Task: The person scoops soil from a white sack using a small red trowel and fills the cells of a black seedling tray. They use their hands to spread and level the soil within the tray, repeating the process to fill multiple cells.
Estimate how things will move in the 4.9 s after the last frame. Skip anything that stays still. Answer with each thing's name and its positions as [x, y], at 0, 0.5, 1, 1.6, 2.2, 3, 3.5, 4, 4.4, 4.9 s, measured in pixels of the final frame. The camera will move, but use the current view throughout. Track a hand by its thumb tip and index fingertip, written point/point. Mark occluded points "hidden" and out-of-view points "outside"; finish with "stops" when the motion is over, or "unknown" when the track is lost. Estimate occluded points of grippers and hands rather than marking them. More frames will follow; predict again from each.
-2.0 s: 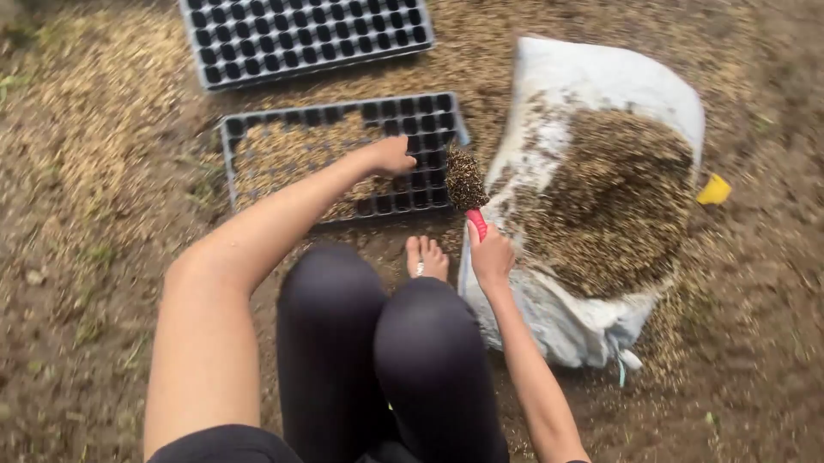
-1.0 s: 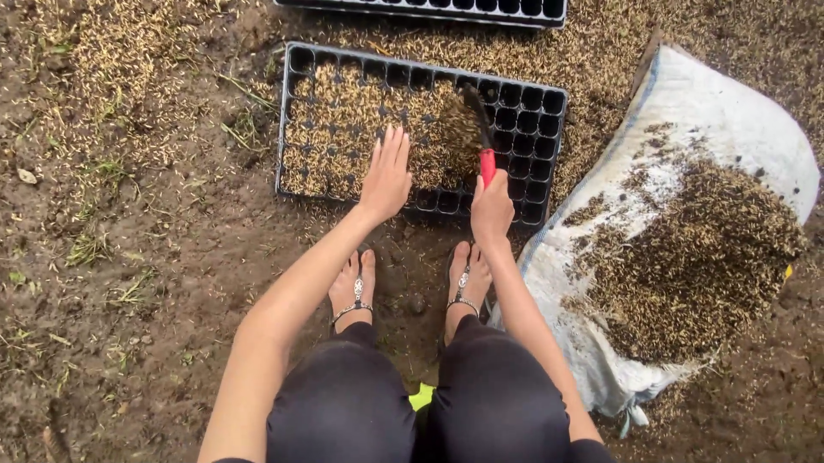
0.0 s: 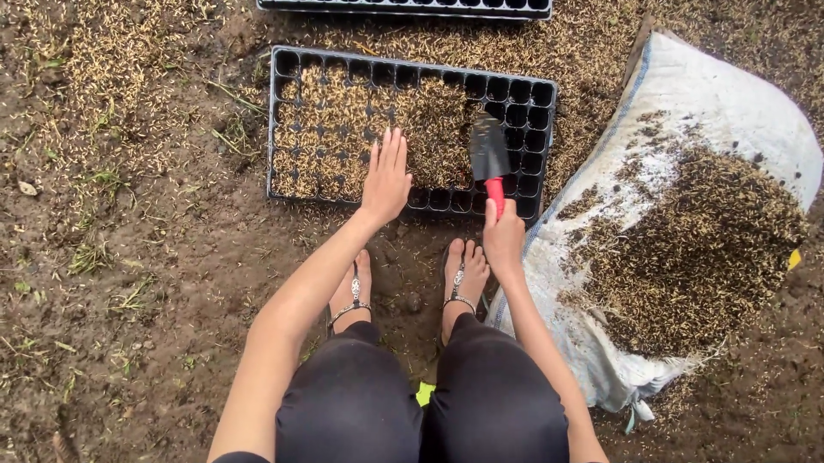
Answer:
small trowel with red handle and black blade: [492, 171] [541, 198] [650, 318] [701, 413] [645, 337] [672, 349] [584, 240] [541, 179] [499, 184] [580, 230]
left hand: [409, 174]/[404, 138] [480, 155]/[462, 120] [711, 252]/[709, 217] [674, 301]/[697, 270] [638, 297]/[651, 262] [704, 311]/[683, 277] [578, 169]/[548, 149] [456, 151]/[448, 120] [453, 190]/[451, 150] [505, 201]/[504, 155]
right hand: [487, 201]/[495, 208] [540, 225]/[529, 242] [645, 329]/[632, 350] [672, 424]/[666, 416] [625, 349]/[618, 343] [665, 359]/[652, 349] [581, 256]/[574, 250] [524, 207]/[534, 200] [493, 212]/[507, 200] [585, 256]/[568, 258]

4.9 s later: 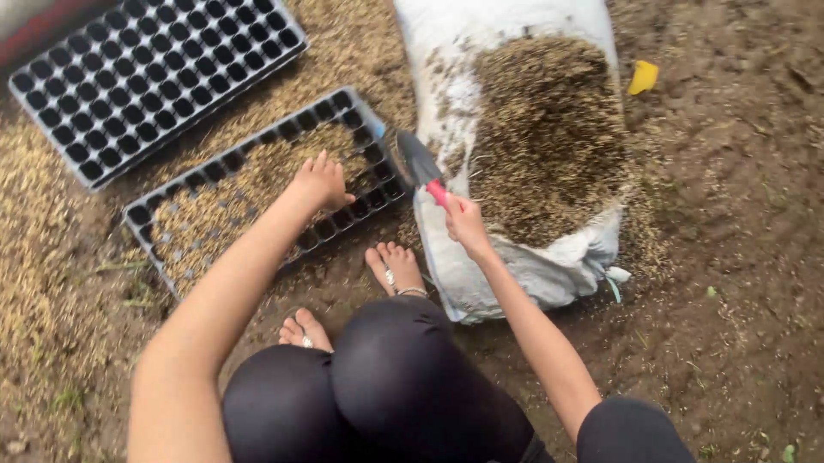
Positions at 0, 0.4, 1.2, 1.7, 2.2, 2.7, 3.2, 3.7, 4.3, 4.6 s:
small trowel with red handle and black blade: [429, 177] [505, 170] [612, 64] [597, 131] [596, 140] [614, 128] [583, 133] [544, 129] [374, 146] [365, 158]
left hand: [359, 197]/[338, 165] [486, 131]/[465, 105] [523, 66]/[500, 42] [547, 128]/[535, 84] [555, 138]/[551, 97] [553, 122]/[539, 97] [537, 130]/[522, 113] [477, 115]/[466, 103] [331, 168]/[304, 149] [315, 173]/[282, 162]
right hand: [446, 193]/[438, 204] [515, 182]/[501, 197] [623, 91]/[624, 82] [609, 143]/[606, 140] [606, 153]/[597, 154] [624, 137]/[616, 139] [597, 144]/[590, 145] [557, 142]/[555, 138] [386, 178]/[394, 165] [379, 187]/[384, 172]

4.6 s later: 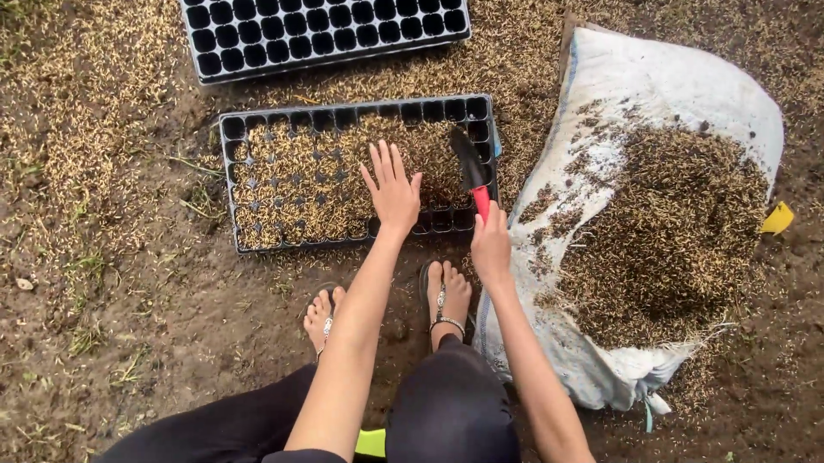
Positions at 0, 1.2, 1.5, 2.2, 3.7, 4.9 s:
small trowel with red handle and black blade: [476, 180] [622, 155] [657, 179] [635, 325] [671, 306] [514, 204]
left hand: [420, 171]/[394, 145] [540, 175]/[545, 160] [560, 177]/[574, 164] [583, 226]/[596, 206] [654, 288]/[679, 258] [461, 171]/[454, 157]
right hand: [477, 216]/[487, 202] [616, 169]/[585, 174] [643, 193]/[617, 190] [639, 352]/[614, 352] [671, 326]/[665, 320] [513, 227]/[517, 221]

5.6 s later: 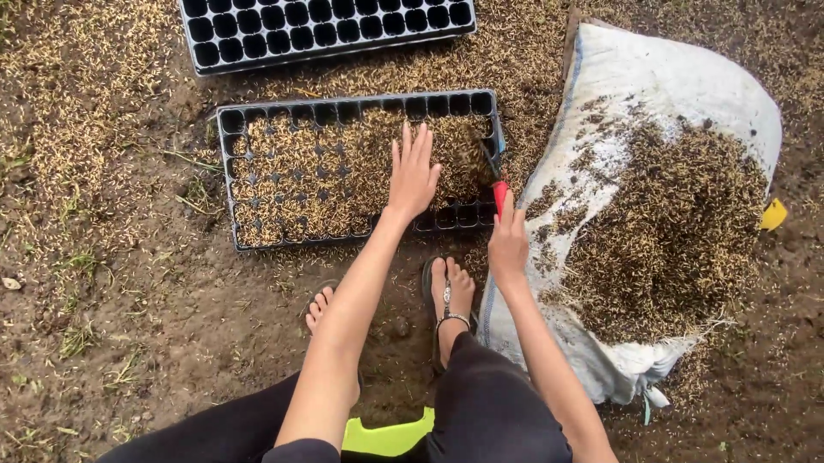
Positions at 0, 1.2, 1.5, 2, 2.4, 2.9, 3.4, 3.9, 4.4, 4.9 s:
small trowel with red handle and black blade: [497, 176] [427, 187] [414, 201] [454, 214] [444, 196] [460, 189] [507, 136] [475, 145] [512, 192] [524, 209]
left hand: [439, 164]/[432, 132] [364, 181]/[368, 156] [341, 183]/[346, 159] [339, 192]/[344, 171] [342, 190]/[344, 170] [368, 186]/[368, 165] [378, 156]/[361, 131] [426, 164]/[416, 133] [447, 192]/[442, 166] [450, 192]/[456, 172]
right hand: [496, 216]/[509, 190] [450, 205]/[454, 191] [438, 209]/[439, 196] [474, 230]/[482, 217] [460, 216]/[467, 205] [478, 210]/[486, 198] [515, 161]/[518, 156] [496, 160]/[499, 151] [532, 210]/[540, 195] [543, 232]/[552, 223]

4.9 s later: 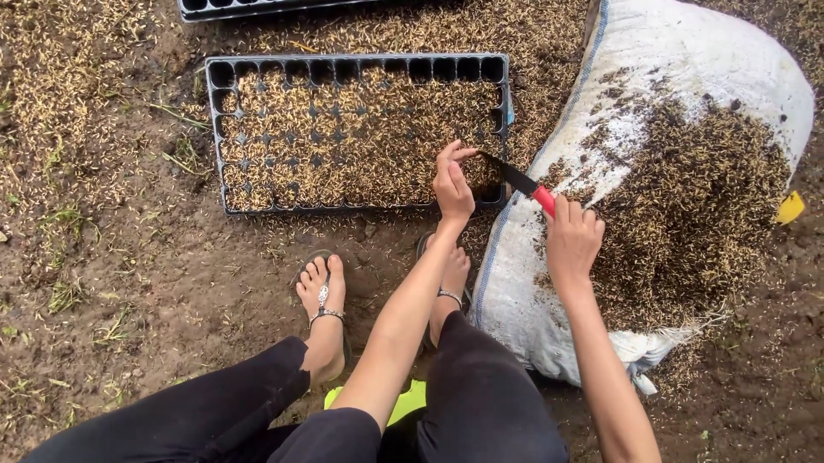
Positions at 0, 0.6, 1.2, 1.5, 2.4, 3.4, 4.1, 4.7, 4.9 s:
small trowel with red handle and black blade: [529, 186] [515, 205] [515, 208] [505, 198] [513, 186] [465, 121] [488, 126] [367, 166] [444, 152]
left hand: [451, 163]/[459, 142] [478, 164]/[484, 143] [479, 149]/[476, 120] [483, 147]/[483, 115] [508, 159]/[494, 105] [377, 103]/[358, 76] [351, 103]/[339, 76] [293, 128]/[285, 103] [295, 132]/[287, 108]
right hand: [546, 212]/[557, 203] [512, 240]/[518, 233] [507, 243]/[517, 233] [496, 235]/[507, 224] [500, 222]/[512, 215] [467, 160]/[477, 147] [485, 160]/[486, 165] [380, 195]/[393, 189] [448, 186]/[460, 187]

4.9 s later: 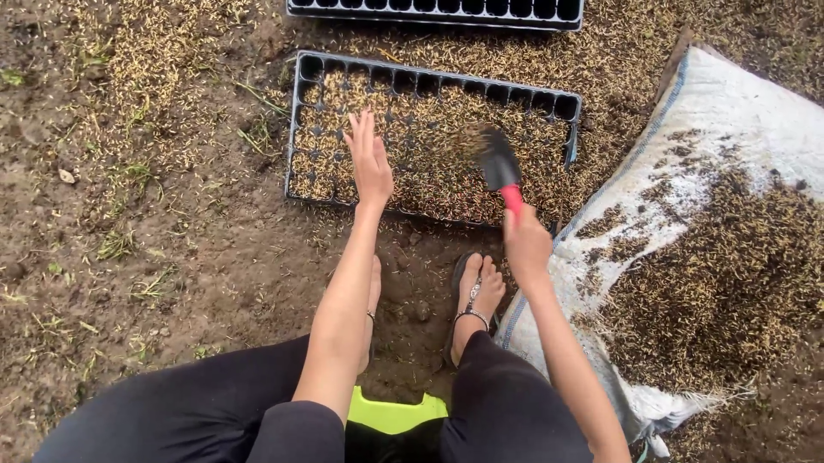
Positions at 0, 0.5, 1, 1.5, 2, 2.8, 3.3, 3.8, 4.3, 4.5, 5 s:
small trowel with red handle and black blade: [506, 179] [407, 191] [536, 194] [458, 183] [596, 247] [719, 422] [669, 343] [672, 341] [683, 337] [694, 354] [722, 357]
left hand: [376, 136]/[371, 112] [360, 136]/[352, 114] [374, 140]/[365, 117] [375, 140]/[364, 117] [509, 146]/[514, 104] [774, 275]/[778, 249] [734, 301]/[774, 282] [677, 295]/[724, 281] [684, 331]/[710, 302] [711, 322]/[729, 303] [778, 277]/[733, 261]
right hand: [504, 212]/[515, 215] [416, 220]/[429, 216] [522, 227]/[532, 234] [461, 214]/[477, 217] [586, 273]/[575, 279] [724, 436]/[693, 461] [659, 355]/[651, 367] [658, 357]/[641, 364] [660, 349]/[649, 356] [675, 370]/[659, 376] [695, 376]/[686, 384]

